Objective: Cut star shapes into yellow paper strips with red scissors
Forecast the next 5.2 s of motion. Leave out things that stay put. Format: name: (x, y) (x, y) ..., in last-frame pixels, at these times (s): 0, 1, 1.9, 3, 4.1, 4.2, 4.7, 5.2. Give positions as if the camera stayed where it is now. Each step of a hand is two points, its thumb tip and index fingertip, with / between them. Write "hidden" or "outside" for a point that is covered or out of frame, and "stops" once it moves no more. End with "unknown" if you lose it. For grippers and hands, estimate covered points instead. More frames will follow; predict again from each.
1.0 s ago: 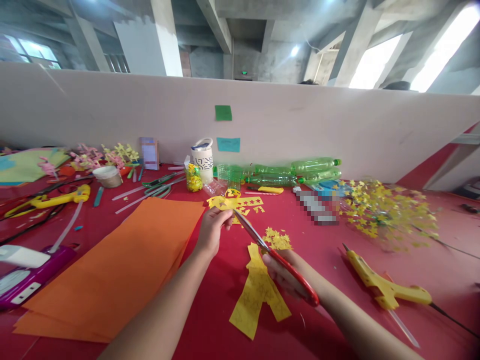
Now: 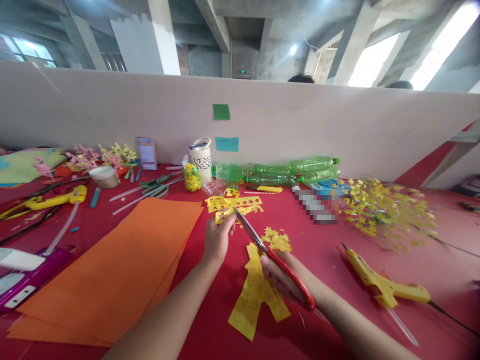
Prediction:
yellow paper strip with star cutouts: (224, 214) (224, 215) (224, 209) (227, 203) stops
right hand: (259, 255)/(269, 276) (258, 257)/(269, 278) (260, 252)/(272, 278) (258, 255)/(277, 277) (261, 255)/(280, 278) (261, 256)/(282, 278) (261, 257)/(283, 278) (260, 259)/(276, 274)

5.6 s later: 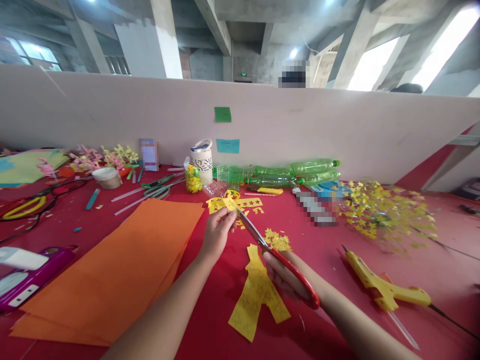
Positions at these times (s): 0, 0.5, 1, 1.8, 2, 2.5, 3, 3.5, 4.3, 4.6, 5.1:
yellow paper strip with star cutouts: (229, 204) (228, 203) (225, 205) (233, 207) (232, 204) (226, 206) (226, 207) (226, 208) (228, 210) (234, 218) (237, 215)
left hand: (236, 212)/(235, 223) (234, 212)/(234, 224) (229, 207)/(230, 215) (235, 210)/(239, 218) (234, 210)/(237, 216) (230, 212)/(231, 219) (230, 213)/(231, 220) (229, 213)/(230, 221) (230, 212)/(230, 215) (233, 214)/(233, 218) (236, 215)/(235, 221)

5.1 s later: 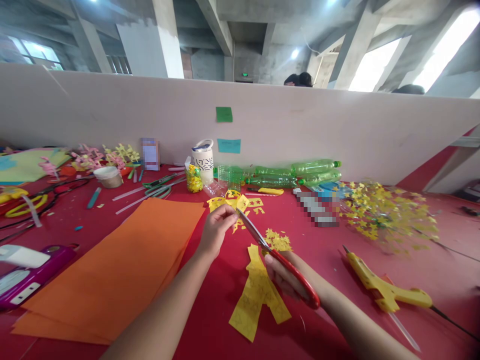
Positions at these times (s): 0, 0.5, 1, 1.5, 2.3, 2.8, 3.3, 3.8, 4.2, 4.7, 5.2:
red-handled scissors: (273, 252) (271, 253) (282, 238) (290, 232) (303, 224) (301, 224) (279, 236) (288, 234) (296, 228) (293, 231) (293, 230)
yellow paper strip with star cutouts: (238, 215) (235, 226) (232, 218) (232, 211) stops
long yellow paper strip: (250, 305) (250, 305) (250, 305) (250, 305) (250, 305) (252, 294) (260, 269) (263, 250) (246, 273) (243, 266) (249, 249)
left hand: (237, 215)/(236, 221) (237, 215)/(236, 219) (234, 213)/(233, 217) (235, 221)/(235, 226) (266, 239)/(262, 236) (259, 275)/(260, 263) (272, 239)/(269, 231) (273, 247)/(273, 245) (254, 265)/(251, 269) (250, 257)/(250, 249) (241, 229)/(240, 228)
right hand: (264, 253)/(277, 276) (261, 253)/(277, 279) (270, 238)/(279, 260) unknown

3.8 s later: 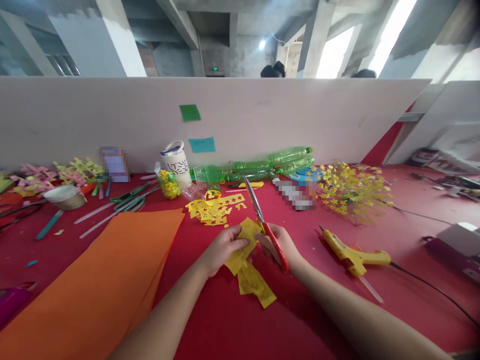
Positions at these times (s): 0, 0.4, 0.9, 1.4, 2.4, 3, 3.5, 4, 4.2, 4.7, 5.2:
red-handled scissors: (265, 225) (273, 218) (271, 221) (270, 221) (270, 221) (272, 218) (277, 216) (267, 223) (261, 229) (254, 244) (255, 243)
long yellow paper strip: (242, 246) (228, 272) (227, 265) (229, 247) (240, 232) (240, 229) (239, 226) (230, 239) (214, 226) (194, 221) (187, 216)
left hand: (252, 241)/(253, 238) (236, 262)/(234, 267) (235, 254)/(234, 246) (221, 229)/(219, 228) (232, 228)/(228, 227) (228, 226)/(225, 224) (233, 226)/(233, 223) (249, 237)/(247, 249) (231, 221)/(235, 230) (213, 213)/(216, 218) (214, 214)/(215, 218)
right hand: (257, 239)/(264, 243) (261, 226)/(269, 233) (259, 228)/(267, 235) (260, 228)/(268, 236) (258, 226)/(264, 235) (260, 224)/(266, 234) (264, 226)/(267, 234) (254, 235)/(261, 241) (250, 237)/(263, 245) (243, 255)/(263, 261) (244, 250)/(258, 264)

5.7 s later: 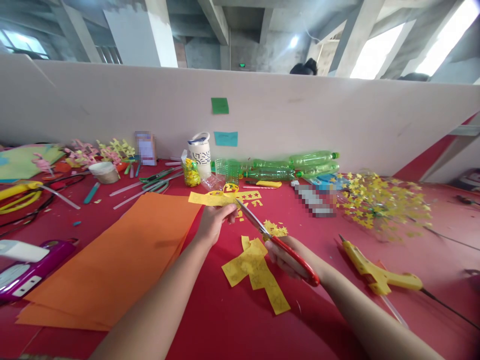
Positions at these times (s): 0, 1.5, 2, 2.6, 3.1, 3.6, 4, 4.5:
long yellow paper strip: (212, 200) (211, 203) (211, 213) (219, 223) (222, 224) (216, 221) (212, 204) (213, 194)
left hand: (235, 205)/(235, 211) (233, 203)/(234, 210) (234, 204)/(236, 211) (235, 207)/(241, 218) (238, 207)/(242, 217) (234, 205)/(242, 219) (232, 202)/(237, 210) (232, 200)/(233, 210)
right hand: (264, 241)/(278, 261) (261, 245)/(277, 257) (264, 241)/(275, 262) (260, 245)/(266, 266) (259, 243)/(265, 268) (258, 244)/(267, 266) stops

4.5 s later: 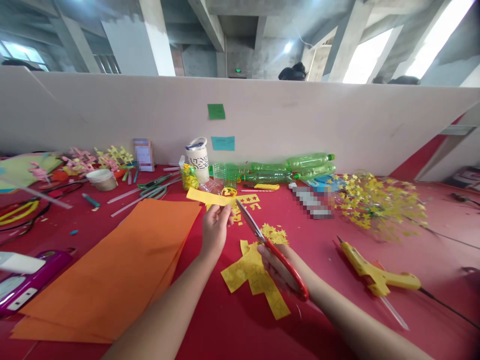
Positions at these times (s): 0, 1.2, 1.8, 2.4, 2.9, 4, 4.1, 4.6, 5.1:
long yellow paper strip: (211, 199) (219, 189) (221, 190) (220, 190) (216, 190) (215, 191) (214, 191) (212, 200) (214, 200)

